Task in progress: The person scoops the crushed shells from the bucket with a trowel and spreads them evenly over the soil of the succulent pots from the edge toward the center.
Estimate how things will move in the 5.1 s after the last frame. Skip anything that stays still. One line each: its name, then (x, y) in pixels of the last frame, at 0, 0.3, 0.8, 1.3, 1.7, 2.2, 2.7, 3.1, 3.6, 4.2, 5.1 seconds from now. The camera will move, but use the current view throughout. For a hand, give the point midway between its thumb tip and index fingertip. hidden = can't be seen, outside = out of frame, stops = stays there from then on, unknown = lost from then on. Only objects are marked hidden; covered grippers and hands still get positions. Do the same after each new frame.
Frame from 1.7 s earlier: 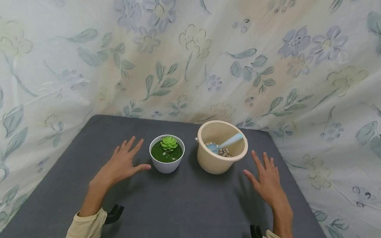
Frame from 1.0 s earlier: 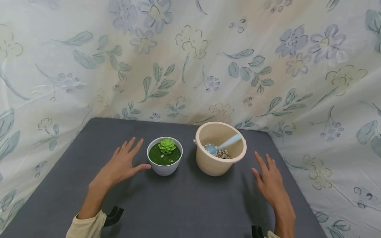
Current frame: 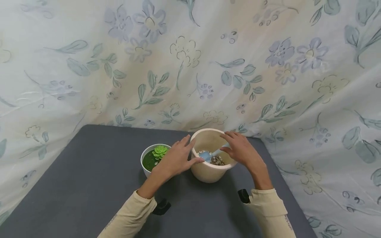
light blue plastic trowel: (214, 153) (214, 153) (215, 152) (221, 150) (224, 150) (225, 145) (200, 143) (178, 148) (170, 146) (168, 139) (225, 136)
left hand: (200, 150) (202, 154) (202, 154) (203, 154) (200, 154) (180, 148) (155, 149) (151, 155) (151, 160) (152, 160) (158, 152)
right hand: (222, 143) (219, 151) (222, 153) (232, 149) (237, 152) (239, 148) (215, 145) (192, 148) (181, 146) (181, 137) (238, 135)

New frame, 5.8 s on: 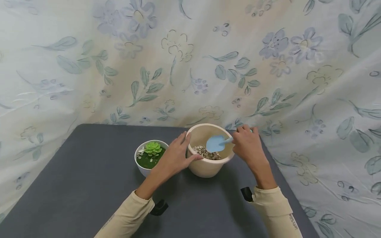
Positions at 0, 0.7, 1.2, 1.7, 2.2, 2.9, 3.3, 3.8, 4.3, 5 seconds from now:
light blue plastic trowel: (223, 142) (211, 144) (209, 148) (211, 148) (211, 143) (221, 140) (216, 140) (208, 139) (197, 140) (169, 140)
left hand: (197, 145) (198, 151) (199, 152) (199, 152) (198, 151) (192, 148) (182, 146) (175, 146) (165, 146) (145, 149)
right hand: (236, 142) (217, 145) (218, 148) (220, 146) (222, 142) (235, 141) (231, 140) (223, 140) (210, 140) (181, 137)

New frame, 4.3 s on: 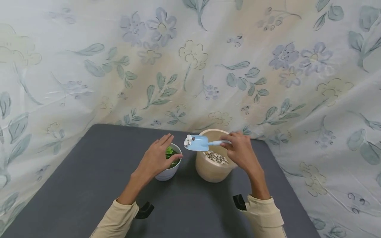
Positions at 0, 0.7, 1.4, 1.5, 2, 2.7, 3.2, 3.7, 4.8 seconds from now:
light blue plastic trowel: (208, 143) (182, 142) (174, 140) (174, 139) (199, 133) (231, 145) (221, 153) (217, 154) (229, 145)
left hand: (178, 147) (158, 149) (158, 157) (158, 157) (158, 158) (202, 146) (208, 150) stops
right hand: (221, 144) (193, 140) (185, 138) (186, 137) (211, 133) (242, 144) (230, 150) (224, 153) (242, 145)

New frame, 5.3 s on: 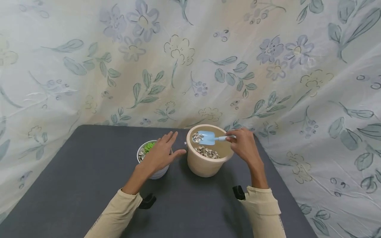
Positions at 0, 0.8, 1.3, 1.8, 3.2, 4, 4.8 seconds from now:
light blue plastic trowel: (215, 139) (191, 139) (176, 144) (169, 147) (164, 141) (222, 133) (220, 144)
right hand: (228, 138) (203, 138) (187, 141) (180, 143) (176, 138) (235, 133) (230, 140)

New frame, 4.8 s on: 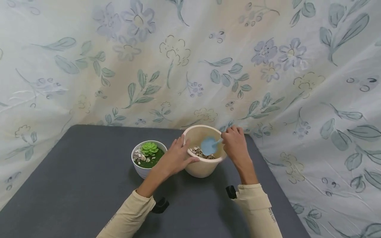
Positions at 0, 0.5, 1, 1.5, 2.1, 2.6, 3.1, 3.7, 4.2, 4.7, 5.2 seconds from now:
light blue plastic trowel: (215, 144) (209, 150) (204, 151) (206, 147) (217, 145) (217, 143) (203, 142) (188, 144) (170, 147) (159, 148) (159, 144)
left hand: (195, 149) (195, 151) (195, 151) (194, 151) (194, 151) (184, 150) (170, 148) (153, 150) (143, 155) stops
right hand: (225, 141) (215, 148) (212, 151) (217, 145) (229, 144) (231, 142) (218, 140) (201, 142) (182, 144) (169, 142) (169, 138)

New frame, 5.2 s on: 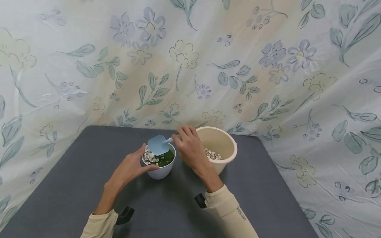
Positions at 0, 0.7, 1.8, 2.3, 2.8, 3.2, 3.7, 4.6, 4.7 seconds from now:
light blue plastic trowel: (167, 142) (216, 136) (219, 145) (212, 152) (210, 151) (213, 148) (221, 145) (223, 142) (220, 142)
left hand: (152, 155) (168, 147) (201, 150) (201, 150) (201, 150) (201, 150) (201, 150) (193, 146) (191, 146)
right hand: (177, 137) (228, 135) (227, 143) (219, 151) (217, 148) (222, 145) (232, 143) (237, 140) (235, 140)

